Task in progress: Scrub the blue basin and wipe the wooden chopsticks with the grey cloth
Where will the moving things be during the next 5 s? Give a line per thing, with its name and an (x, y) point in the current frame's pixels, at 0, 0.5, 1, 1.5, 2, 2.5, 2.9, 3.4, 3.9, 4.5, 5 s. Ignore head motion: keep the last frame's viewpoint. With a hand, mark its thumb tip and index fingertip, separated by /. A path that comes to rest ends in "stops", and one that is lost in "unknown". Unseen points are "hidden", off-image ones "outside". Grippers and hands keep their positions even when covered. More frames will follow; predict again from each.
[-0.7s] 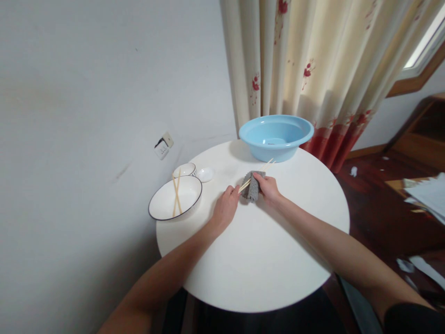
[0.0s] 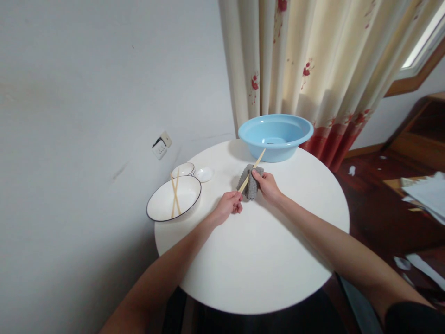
grey cloth: (251, 182) (253, 184) (251, 183) (250, 184) (249, 190) (262, 175) (266, 170) (249, 188) (248, 192) (256, 181) (253, 182)
left hand: (243, 191)/(241, 201) (245, 192)/(245, 202) (241, 187)/(242, 199) (236, 184)/(237, 197) (239, 186)/(239, 198) stops
right hand: (252, 170)/(251, 178) (251, 172)/(252, 179) (252, 171)/(252, 179) (252, 172)/(250, 179) (245, 177)/(245, 185) (264, 161)/(264, 166) (271, 156)/(270, 161) (247, 175)/(247, 181) (243, 179)/(244, 186) (255, 168)/(256, 174) (252, 170)/(252, 178)

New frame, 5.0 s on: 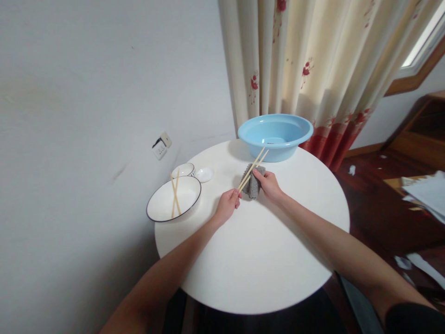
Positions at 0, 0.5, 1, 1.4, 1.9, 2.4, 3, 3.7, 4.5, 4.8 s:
grey cloth: (253, 182) (247, 189) (252, 185) (266, 172) (258, 178) (249, 188) (248, 191) (262, 175) (254, 181) (253, 182)
right hand: (252, 170)/(252, 177) (245, 177)/(245, 186) (250, 171)/(251, 178) (269, 156)/(269, 161) (260, 164)/(258, 169) (247, 176)/(247, 183) (243, 179)/(243, 186) (265, 159)/(264, 164) (256, 167)/(254, 173) (256, 168)/(253, 174)

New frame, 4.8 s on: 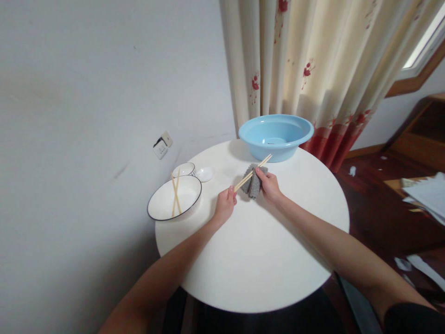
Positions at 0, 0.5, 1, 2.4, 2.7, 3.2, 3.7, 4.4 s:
grey cloth: (253, 182) (249, 188) (257, 181) (249, 187) (248, 190) (246, 195) (263, 177) (245, 188)
right hand: (256, 168)/(254, 175) (248, 174)/(246, 181) (257, 165)/(257, 171) (250, 172)/(249, 179) (247, 176)/(246, 182) (241, 181)/(242, 186) (265, 162)/(266, 165) (249, 173)/(243, 182)

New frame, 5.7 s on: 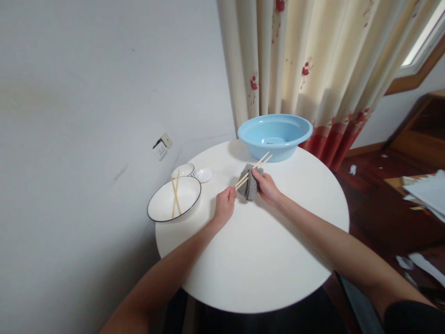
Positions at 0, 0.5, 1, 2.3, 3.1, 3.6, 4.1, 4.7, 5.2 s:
pair of wooden chopsticks: (252, 172) (255, 172) (249, 197) (241, 171) (249, 177) stops
grey cloth: (249, 183) (254, 185) (258, 206) (255, 178) (253, 182) (250, 184) (259, 178) (262, 175) (252, 185)
left hand: (234, 187)/(234, 199) (242, 191)/(243, 201) (228, 186)/(228, 175) (241, 190)/(243, 190) (246, 192)/(248, 197) (245, 191)/(245, 196) (245, 192)/(246, 197) (244, 194)/(244, 195) (244, 192)/(243, 193)
right hand: (252, 168)/(249, 175) (250, 170)/(250, 177) (244, 195)/(246, 203) (261, 160)/(256, 167) (252, 170)/(249, 175) (248, 175)/(246, 179) (258, 165)/(258, 170) (263, 162)/(262, 167) (248, 174)/(250, 180)

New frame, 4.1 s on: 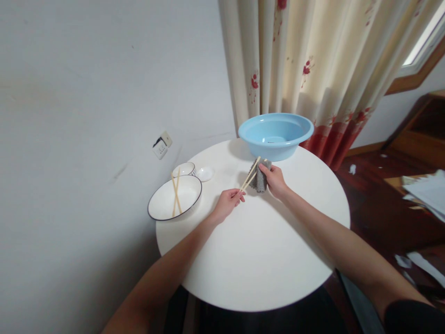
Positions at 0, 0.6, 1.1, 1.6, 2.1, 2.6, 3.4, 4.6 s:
grey cloth: (259, 176) (262, 173) (253, 184) (264, 173) (264, 172) (254, 184) (268, 171) (261, 176)
right hand: (258, 164)/(258, 169) (263, 161)/(262, 166) (249, 172)/(250, 179) (265, 159)/(264, 165) (264, 160)/(262, 163) (250, 173)/(251, 177) (265, 160)/(265, 165) (260, 163)/(260, 170)

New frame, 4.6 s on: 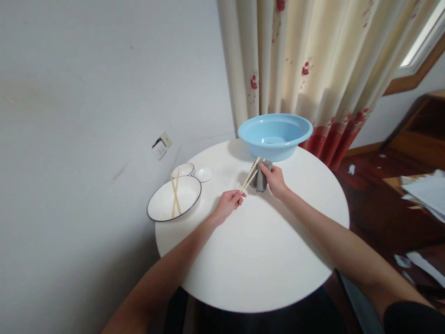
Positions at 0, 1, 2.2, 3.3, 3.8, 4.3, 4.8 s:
grey cloth: (261, 176) (250, 187) (258, 179) (257, 179) (263, 173) (256, 180) (263, 174)
right hand: (259, 164)/(259, 170) (246, 175)/(248, 183) (257, 165)/(255, 171) (256, 165)/(255, 172) (267, 158)/(264, 164) (255, 167)/(254, 173) (265, 159)/(264, 165)

